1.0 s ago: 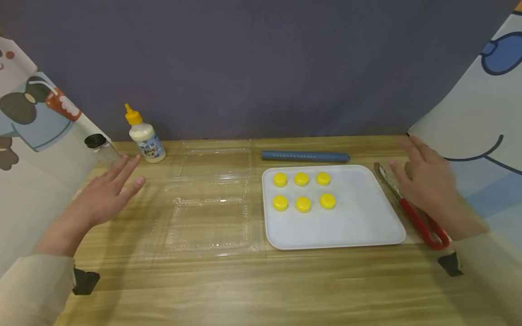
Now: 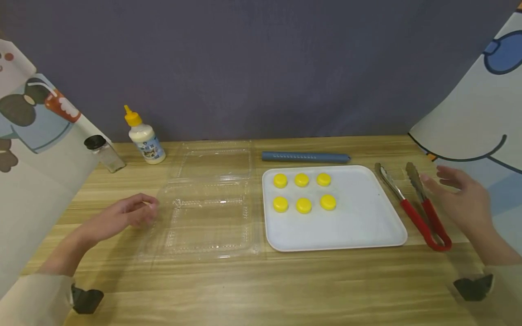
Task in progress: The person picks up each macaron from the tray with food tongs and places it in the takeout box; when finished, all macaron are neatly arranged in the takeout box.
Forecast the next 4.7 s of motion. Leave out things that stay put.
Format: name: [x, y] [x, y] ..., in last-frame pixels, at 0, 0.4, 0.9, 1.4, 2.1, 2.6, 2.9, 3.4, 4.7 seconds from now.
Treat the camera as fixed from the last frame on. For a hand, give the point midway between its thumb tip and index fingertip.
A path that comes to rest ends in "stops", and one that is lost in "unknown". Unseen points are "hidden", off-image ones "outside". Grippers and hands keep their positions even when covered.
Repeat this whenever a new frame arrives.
metal tongs with red handles: [415, 206] [415, 206] [415, 206] [415, 205] [414, 204] [415, 202] [416, 195] [420, 185] [397, 178]
right hand: [438, 172] [435, 186] [425, 196] [421, 200] [415, 208] [421, 196] [423, 191] [423, 183] [403, 186]

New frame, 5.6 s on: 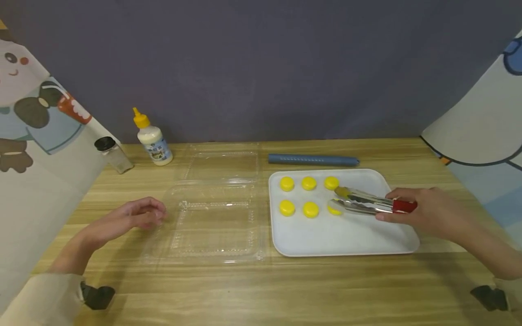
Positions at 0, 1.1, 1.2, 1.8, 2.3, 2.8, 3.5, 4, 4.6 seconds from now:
metal tongs with red handles: [390, 206] [387, 211] [387, 211] [384, 210] [381, 215] [382, 215] [382, 216] [385, 215] [383, 211]
right hand: [388, 211] [382, 217] stops

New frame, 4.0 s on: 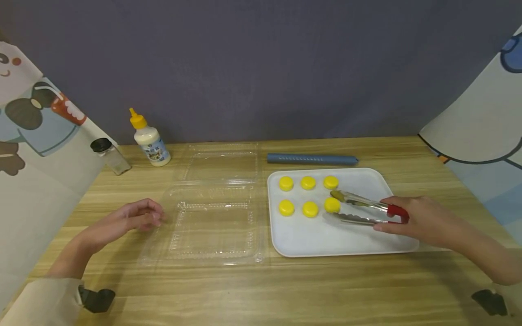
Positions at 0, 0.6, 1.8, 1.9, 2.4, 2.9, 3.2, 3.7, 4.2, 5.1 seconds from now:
metal tongs with red handles: [385, 215] [383, 211] [385, 208] [384, 206] [366, 192] [319, 186] [287, 189] [246, 197] [230, 203] [245, 197]
yellow macaron: [332, 206] [332, 205] [334, 200] [333, 197] [314, 186] [269, 186] [239, 191] [202, 204] [191, 212] [190, 217]
right hand: [382, 218] [380, 216] [383, 213] [384, 211] [364, 198] [314, 191] [281, 194] [241, 206] [227, 214] [236, 199]

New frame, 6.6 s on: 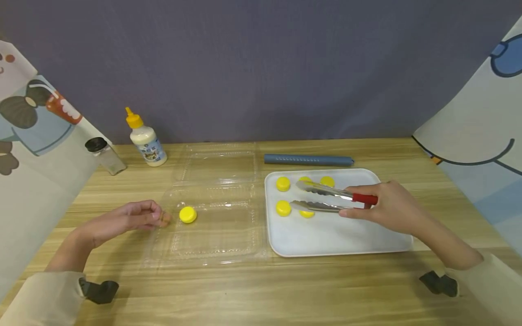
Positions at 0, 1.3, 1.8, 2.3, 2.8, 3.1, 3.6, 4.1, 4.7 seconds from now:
metal tongs with red handles: [351, 202] [354, 213] [353, 206] [329, 194] [288, 193] [271, 193] [251, 201] [245, 203] [244, 203]
yellow macaron: [307, 210] [307, 209] [305, 199] [280, 189] [240, 194] [225, 197] [210, 209] [207, 211] [207, 213]
right hand: [347, 204] [349, 218] [348, 209] [325, 198] [282, 198] [263, 199] [242, 208] [242, 215] [235, 211]

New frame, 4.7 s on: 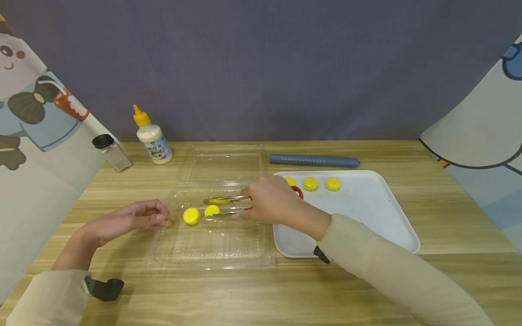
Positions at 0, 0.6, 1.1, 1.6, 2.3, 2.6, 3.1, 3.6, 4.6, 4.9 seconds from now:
metal tongs with red handles: [250, 203] [258, 205] [279, 200] [316, 195] [338, 206] [337, 210] [337, 209] [335, 195] [285, 198] [277, 201]
yellow macaron: [289, 210] [289, 210] [289, 210] [289, 210] [289, 210] [289, 207] [291, 204] [285, 189] [237, 203] [233, 207]
right hand: [241, 210] [249, 210] [273, 202] [311, 198] [334, 209] [331, 214] [332, 213] [331, 199] [276, 205] [269, 207]

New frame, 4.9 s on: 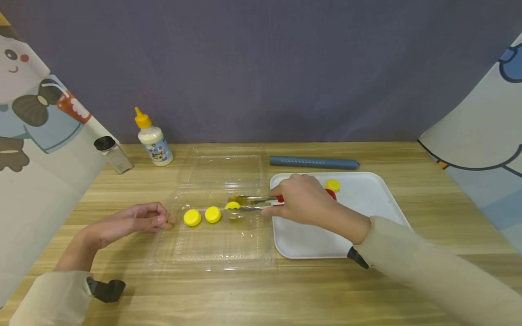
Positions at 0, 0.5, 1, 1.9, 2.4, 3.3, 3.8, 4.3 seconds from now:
metal tongs with red handles: [277, 202] [274, 202] [273, 203] [290, 199] [336, 185] [380, 188] [381, 191] [378, 192]
right hand: [269, 208] [265, 209] [264, 209] [284, 199] [333, 185] [379, 188] [378, 192] [375, 193]

